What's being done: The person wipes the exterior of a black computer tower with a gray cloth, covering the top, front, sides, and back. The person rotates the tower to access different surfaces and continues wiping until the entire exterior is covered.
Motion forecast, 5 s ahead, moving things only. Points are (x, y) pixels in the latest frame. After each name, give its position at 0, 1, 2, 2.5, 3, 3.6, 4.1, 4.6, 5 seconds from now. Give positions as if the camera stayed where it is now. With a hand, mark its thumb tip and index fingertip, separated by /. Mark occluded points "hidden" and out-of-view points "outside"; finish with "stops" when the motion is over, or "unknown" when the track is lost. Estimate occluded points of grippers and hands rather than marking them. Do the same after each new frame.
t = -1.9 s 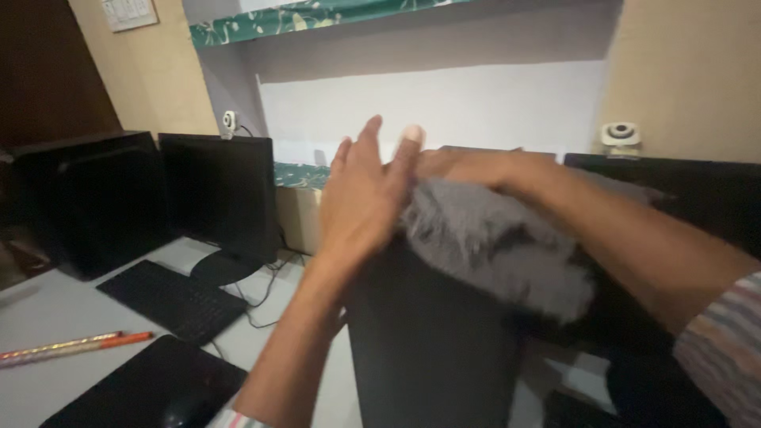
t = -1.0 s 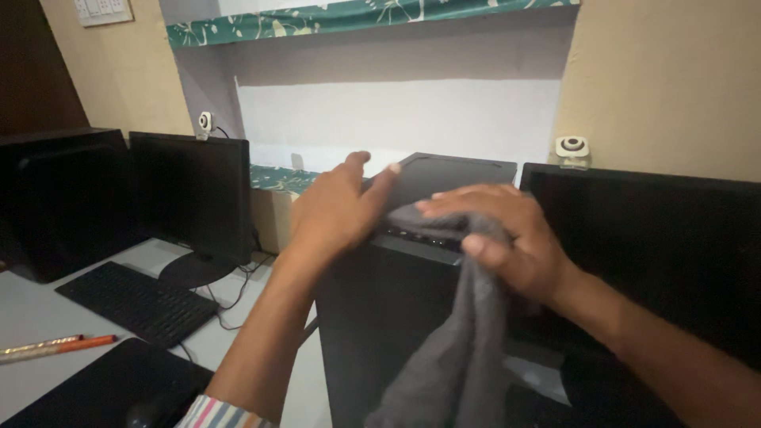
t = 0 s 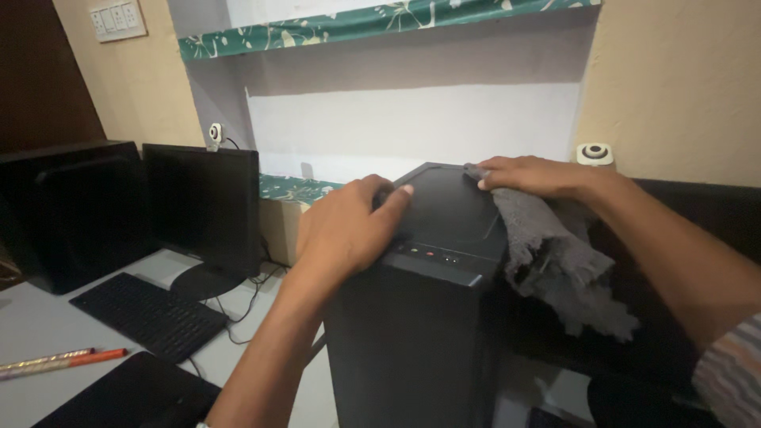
gray cloth: (549, 250) (503, 352) (538, 239) (531, 317) (501, 250) (504, 214) (513, 298) (461, 365) (484, 388)
left hand: (404, 191)/(390, 194) (399, 178)/(373, 166) (404, 177)/(374, 163) (395, 165)/(361, 141) (399, 169)/(367, 145) (409, 175)/(370, 154) (398, 173)/(367, 158) (401, 187)/(377, 178) (400, 192)/(381, 189)
right hand: (485, 186)/(484, 169) (464, 247)/(431, 214) (467, 193)/(470, 169) (393, 236)/(374, 211) (393, 191)/(381, 196) (458, 173)/(461, 179) (448, 204)/(433, 180) (495, 271)/(476, 219) (460, 409)/(502, 346)

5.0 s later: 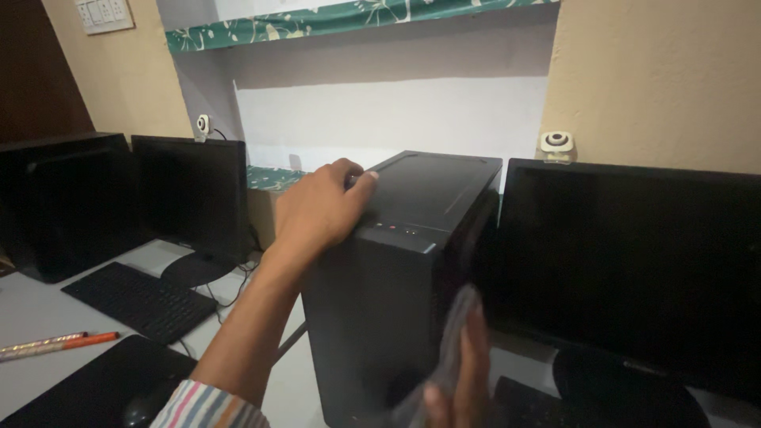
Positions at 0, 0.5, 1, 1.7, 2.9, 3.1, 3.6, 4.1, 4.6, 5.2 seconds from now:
gray cloth: (449, 357) (415, 341) (444, 373) (440, 279) (433, 311) (429, 302) (415, 302) (490, 324) (502, 391) (488, 344)
left hand: (370, 177)/(355, 176) (370, 180)/(359, 181) (374, 177)/(363, 178) (377, 170)/(367, 177) (371, 163)/(365, 185) (363, 152)/(358, 183) (371, 172)/(360, 176) (374, 180)/(367, 182) stops
right hand: (427, 375)/(467, 320) (436, 317)/(477, 255) (423, 389)/(464, 340) (379, 281)/(371, 226) (401, 256)/(385, 218) (411, 197)/(404, 192) (433, 197)/(423, 185) (494, 207)/(501, 187) (503, 216)/(507, 189) (491, 224)/(490, 194)

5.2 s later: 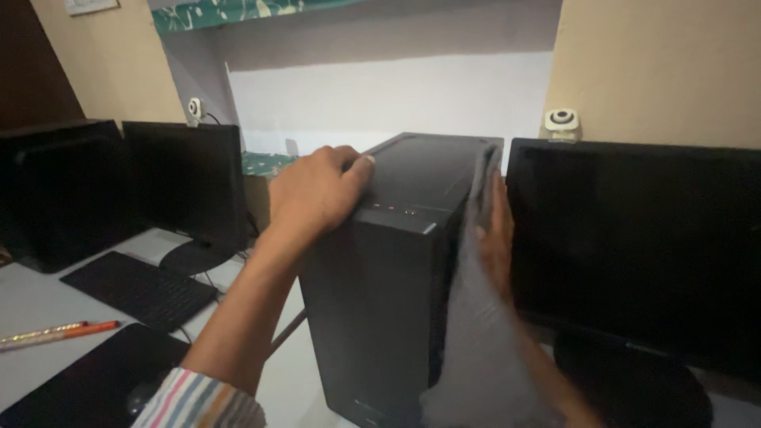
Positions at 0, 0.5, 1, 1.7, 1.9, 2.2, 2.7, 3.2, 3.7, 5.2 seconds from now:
gray cloth: (482, 327) (492, 379) (479, 332) (434, 268) (431, 257) (410, 268) (369, 209) (271, 156) (269, 112) (306, 200)
left hand: (366, 161)/(359, 164) (361, 163)/(358, 166) (364, 167)/(357, 166) (351, 144)/(346, 153) (346, 143)/(350, 165) (342, 139)/(347, 170) (328, 121)/(360, 109) (227, 81)/(210, 79) (252, 69)/(226, 40) (357, 188)/(351, 168)
right hand: (484, 205)/(484, 176) (479, 209)/(476, 178) (477, 189)/(466, 160) (371, 206)/(368, 181) (358, 201)/(353, 168) (364, 198)/(355, 165) (437, 17)/outside (457, 78)/(442, 62) (411, 166)/(409, 155) (433, 162)/(441, 84)

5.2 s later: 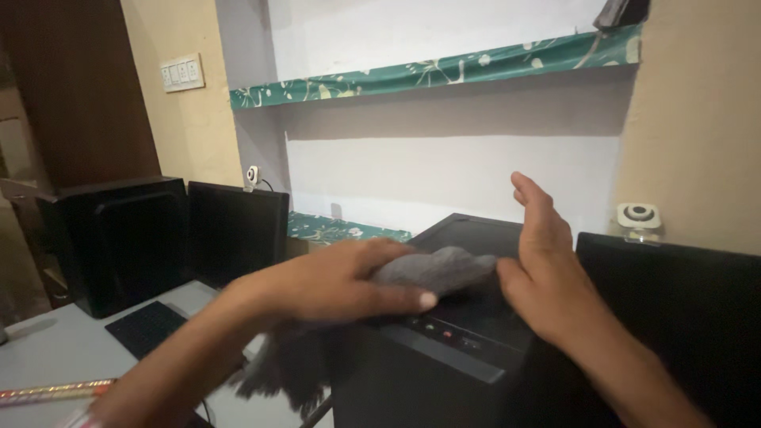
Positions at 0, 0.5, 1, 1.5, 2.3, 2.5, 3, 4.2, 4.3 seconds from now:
gray cloth: (363, 303) (400, 245) outside (337, 288) (333, 318) (347, 288) outside outside outside
left hand: (422, 302)/(412, 263) (424, 224)/(414, 231) (355, 356)/(365, 372) (332, 253)/(370, 264) (314, 281)/(355, 262) (349, 275)/(376, 281) (356, 374)/(372, 380) (340, 391)/(358, 384) (329, 379)/(356, 372)
right hand: (507, 264)/(518, 181) (499, 278)/(487, 225) (488, 270)/(477, 243) (490, 269)/(472, 258) (488, 268)/(470, 259) (483, 264)/(468, 257) (478, 267)/(463, 258) (480, 259)/(469, 257) (483, 261)/(472, 257)

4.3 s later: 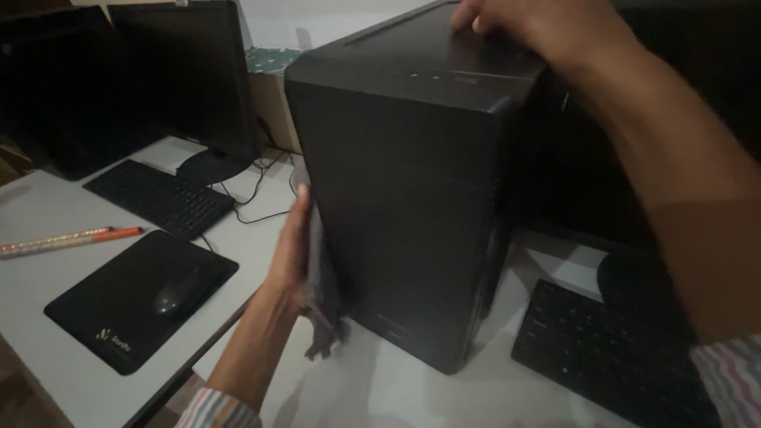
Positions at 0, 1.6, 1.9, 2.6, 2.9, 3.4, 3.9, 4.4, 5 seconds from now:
gray cloth: (320, 273) (397, 285) (390, 162) (370, 298) (355, 255) (400, 144) (317, 57) outside outside
left hand: (304, 189)/(335, 193) (469, 352)/(458, 285) (486, 230)/(438, 146) (441, 317)/(369, 269) (401, 254)/(327, 224) (508, 192)/(448, 115) (519, 5)/outside outside outside

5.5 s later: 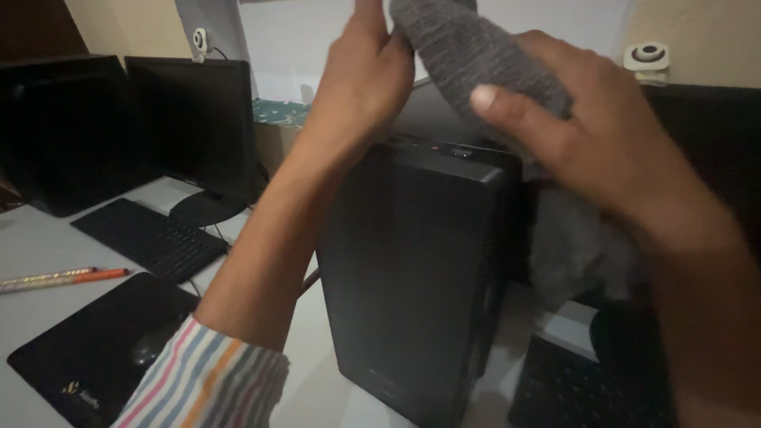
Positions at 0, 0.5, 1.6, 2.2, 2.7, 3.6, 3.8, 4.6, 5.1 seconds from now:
gray cloth: (529, 131) (522, 107) (535, 142) (558, 132) (569, 152) (560, 138) (581, 82) (581, 67) (556, 62)
left hand: (409, 30)/(399, 2) (425, 46)/(405, 11) (425, 23)/outside (451, 68)/(424, 36) (437, 44)/(405, 10) (426, 24)/outside (431, 31)/(402, 3) (435, 31)/(397, 2) (440, 34)/outside
right hand: (492, 110)/(504, 83) (496, 99)/(502, 85) (471, 133)/(453, 86) (465, 93)/(469, 73) (433, 123)/(438, 101) (425, 129)/(431, 105) (429, 99)/(440, 72) (433, 99)/(443, 88) (403, 94)/(398, 82)

